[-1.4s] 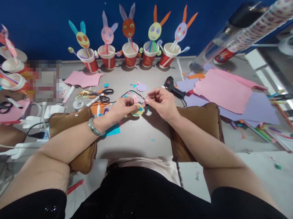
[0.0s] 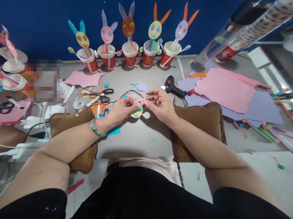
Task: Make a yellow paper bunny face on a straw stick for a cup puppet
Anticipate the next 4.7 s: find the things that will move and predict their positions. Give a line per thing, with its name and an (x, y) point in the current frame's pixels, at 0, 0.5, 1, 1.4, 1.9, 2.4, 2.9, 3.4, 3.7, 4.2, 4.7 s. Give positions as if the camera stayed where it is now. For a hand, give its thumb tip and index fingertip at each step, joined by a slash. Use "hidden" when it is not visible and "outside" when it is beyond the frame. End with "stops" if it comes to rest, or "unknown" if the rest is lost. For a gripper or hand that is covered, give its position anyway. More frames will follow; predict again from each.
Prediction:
yellow paper bunny face: (137, 112) (138, 112) (138, 112) (138, 112) (137, 112) (138, 113) (138, 112) (139, 111) (140, 110) (140, 110) (142, 103)
left hand: (141, 107)/(135, 108) (142, 107)/(135, 108) (143, 107)/(136, 108) (142, 106)/(134, 108) (141, 107)/(134, 108) (142, 109)/(134, 109) (143, 106)/(135, 107) (144, 108)/(137, 107) (143, 106)/(137, 106) (142, 104)/(135, 107) (139, 102)/(138, 104)
right hand: (142, 101)/(147, 95) (139, 103)/(143, 105) (140, 102)/(143, 104) (140, 102)/(143, 105) (139, 106)/(142, 105) (142, 100)/(145, 103) (138, 108)/(142, 106) (140, 105)/(144, 106) (142, 103)/(145, 105) (140, 104)/(144, 105) (142, 107)/(143, 104)

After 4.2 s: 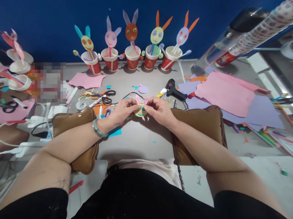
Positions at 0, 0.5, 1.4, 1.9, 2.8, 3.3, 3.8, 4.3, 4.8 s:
yellow paper bunny face: (141, 111) (144, 105) (145, 105) (144, 106) stops
pink paper bunny ear: (146, 102) (146, 107) (147, 118) stops
left hand: (143, 106)/(137, 108) (141, 104)/(140, 106) (141, 110)/(140, 110) (140, 112)/(139, 112) stops
right hand: (142, 106)/(146, 107) (143, 109)/(145, 106) (149, 110)/(147, 110) (147, 112)/(148, 110) (148, 114)/(146, 114) (146, 114)/(147, 113) (146, 114)/(147, 114) (147, 114)/(147, 114) (147, 112)/(151, 110)

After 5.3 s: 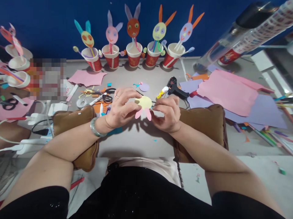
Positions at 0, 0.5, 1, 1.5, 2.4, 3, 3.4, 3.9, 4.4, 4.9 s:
yellow paper bunny face: (145, 103) (145, 103) (146, 103) (147, 104) (147, 103) (147, 104) (148, 108) (144, 114) stops
pink paper bunny ear: (149, 115) (150, 116) (149, 117) (148, 118) (148, 117) (148, 117) (148, 104) (148, 103) stops
left hand: (142, 110)/(139, 109) (142, 109)/(140, 108) (142, 108)/(138, 107) (143, 112)/(140, 111) (143, 110)/(142, 107) (142, 109)/(142, 109) (146, 107)/(142, 107) (147, 108)/(142, 109) (144, 107)/(140, 109) (143, 106)/(139, 109)
right hand: (149, 110)/(152, 109) (151, 109)/(151, 109) (150, 111)/(151, 112) (150, 111)/(151, 112) (151, 111)/(150, 113) (151, 111)/(152, 113) (146, 110)/(149, 104) (144, 107)/(149, 110) stops

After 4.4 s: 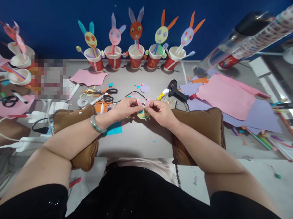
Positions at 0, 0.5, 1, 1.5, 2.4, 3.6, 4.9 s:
yellow paper bunny face: (143, 114) (143, 114) (149, 105) (142, 120) stops
pink paper bunny ear: (148, 103) (147, 103) (157, 96) (144, 112) stops
black gel pen: hidden hidden hidden hidden (151, 107) (170, 118) (153, 129)
left hand: (144, 108)/(141, 110) (144, 107)/(140, 110) (140, 90)/(137, 96) (135, 88)/(134, 100) (152, 154)/(150, 131) (152, 154)/(152, 133) (151, 154)/(152, 130)
right hand: (143, 108)/(149, 112) (144, 107)/(150, 111) (150, 101)/(155, 106) (142, 118)/(140, 109) (151, 107)/(152, 108) (175, 114)/(161, 115) (148, 121)/(143, 120)

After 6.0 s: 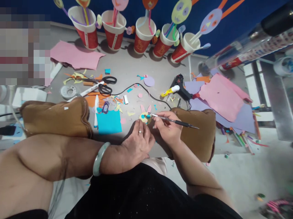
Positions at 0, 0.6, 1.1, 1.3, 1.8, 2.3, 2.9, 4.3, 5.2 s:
black gel pen: (174, 121) (172, 110) (166, 120) (169, 123) (164, 129) (163, 128) (165, 129) (160, 128) (162, 129)
right hand: (156, 116)/(156, 115) (166, 118)/(167, 105) (166, 121)/(164, 112) (158, 120)/(156, 111) (151, 123)/(150, 119) (150, 123)/(151, 120) (152, 122)/(152, 120) (149, 121)/(148, 120) (149, 121)/(150, 120)

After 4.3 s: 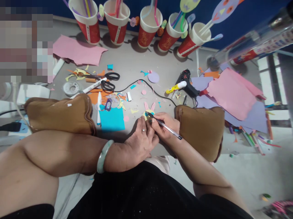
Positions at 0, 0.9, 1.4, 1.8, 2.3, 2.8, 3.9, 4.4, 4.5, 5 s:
black gel pen: (165, 126) (166, 127) (167, 126) (166, 126) (168, 127) (168, 127) (172, 125) stops
right hand: (153, 119)/(152, 118) (153, 119)/(154, 118) (154, 120)/(154, 118) (154, 119)/(155, 118) (155, 119)/(156, 119) (155, 119)/(156, 119) (159, 119)/(160, 118) stops

